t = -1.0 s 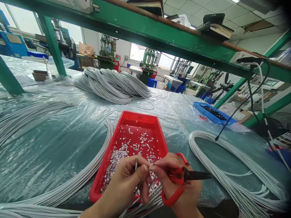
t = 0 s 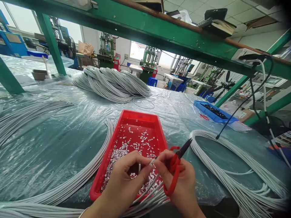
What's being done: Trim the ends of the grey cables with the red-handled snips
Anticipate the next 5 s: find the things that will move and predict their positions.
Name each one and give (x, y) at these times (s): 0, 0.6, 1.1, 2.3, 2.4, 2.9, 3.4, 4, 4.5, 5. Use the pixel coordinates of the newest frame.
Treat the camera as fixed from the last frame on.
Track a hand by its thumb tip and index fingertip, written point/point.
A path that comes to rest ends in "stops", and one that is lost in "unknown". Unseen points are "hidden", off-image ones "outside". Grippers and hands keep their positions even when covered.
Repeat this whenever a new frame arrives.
red-handled snips: (176, 164) (174, 160) (175, 172) (178, 169) (171, 179) (163, 180) (173, 168) (175, 166) (170, 161) (170, 161)
left hand: (151, 164)/(154, 166) (154, 162)/(157, 166) (154, 165)/(158, 171) (149, 158)/(149, 158) (151, 159)/(150, 159) (149, 163)/(149, 167) (148, 164)/(143, 166) (147, 163)/(149, 169) (152, 164)/(148, 168) (152, 164)/(150, 167)
right hand: (153, 163)/(156, 166) (154, 162)/(156, 157) (162, 168)/(162, 170) (172, 185)/(171, 155) (171, 198)/(167, 167) (164, 202)/(160, 174) (167, 173)/(164, 160) (149, 170)/(153, 169) (149, 167)/(151, 161) (150, 169)/(154, 165)

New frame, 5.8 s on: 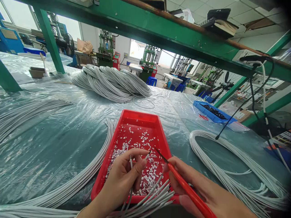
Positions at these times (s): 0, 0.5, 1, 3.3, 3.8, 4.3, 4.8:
red-handled snips: (178, 177) (168, 182) (172, 181) (173, 187) (170, 193) (167, 166) (170, 161)
bunch of grey cables: (142, 199) (142, 201) (147, 202) (149, 204) (146, 210) (148, 213) (147, 217)
left hand: (147, 158)/(149, 154) (148, 160)/(150, 157) (151, 164)/(153, 163) (154, 176)/(158, 173) (150, 183)/(147, 192) (156, 182)/(152, 194) (159, 175)/(148, 179)
right hand: (180, 199)/(165, 171) (183, 215)/(164, 169) (183, 212)/(166, 169) (179, 211)/(167, 192) (184, 214)/(168, 196) (151, 176)/(158, 185) (157, 155)/(159, 170)

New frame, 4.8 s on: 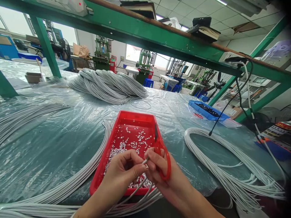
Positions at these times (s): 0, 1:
red-handled snips: (160, 152) (156, 166)
bunch of grey cables: (139, 199) (134, 193)
left hand: (149, 164)/(140, 169) (139, 153)/(140, 155)
right hand: (148, 147)/(151, 161) (160, 182)/(156, 169)

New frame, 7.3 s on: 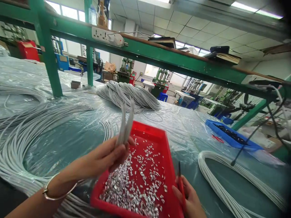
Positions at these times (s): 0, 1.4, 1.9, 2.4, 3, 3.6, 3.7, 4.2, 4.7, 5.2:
red-handled snips: (181, 187) hidden outside (174, 191) (168, 183) (168, 176) (166, 173) (164, 167) (155, 175) (158, 174)
bunch of grey cables: (123, 136) (136, 185) (135, 184) (134, 182) (135, 174) (137, 180) (135, 178) (135, 173) (133, 177) (134, 171)
left hand: (125, 149)/(130, 149) (153, 203)/(150, 195) (148, 196)/(147, 197) (151, 194)/(150, 203) (154, 189)/(142, 192) (149, 188)/(147, 200) (148, 181)/(145, 196) (148, 179)/(143, 184) (144, 186)/(139, 205) (145, 177)/(141, 184)

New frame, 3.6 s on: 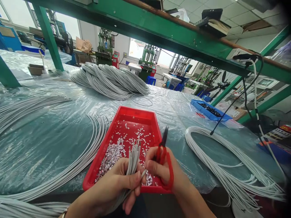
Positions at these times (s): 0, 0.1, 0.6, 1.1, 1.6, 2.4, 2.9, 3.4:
red-handled snips: (164, 156) (161, 154) (158, 149) (150, 158) (153, 156) (160, 152) (158, 151) (148, 149)
bunch of grey cables: (132, 167) (130, 165) (130, 160) (128, 165) (128, 158) (127, 158) (127, 156) (124, 156)
left hand: (145, 172)/(144, 182) (144, 165)/(142, 179) (143, 163)/(139, 168) (140, 171)/(137, 188) (140, 162)/(137, 168) (141, 160)/(138, 165) (141, 158)/(140, 160) (137, 156)/(136, 152)
right hand: (144, 168)/(148, 168) (141, 162)/(145, 163) (142, 152)/(142, 161) (139, 163)/(150, 177) (141, 151)/(144, 166) (144, 156)/(143, 155) (143, 147)/(146, 157) (144, 156)/(148, 158)

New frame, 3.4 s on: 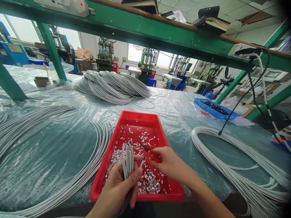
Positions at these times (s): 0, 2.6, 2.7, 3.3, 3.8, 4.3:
red-handled snips: (154, 156) hidden (173, 184) (172, 187) (177, 177) (173, 167)
bunch of grey cables: (129, 165) (134, 175) (134, 175) (133, 175) (131, 178) (130, 173)
left hand: (143, 164)/(141, 160) (148, 171)/(148, 171) (148, 172)/(148, 172) (150, 174)/(147, 172) (148, 175)/(148, 182) (146, 168)/(149, 176)

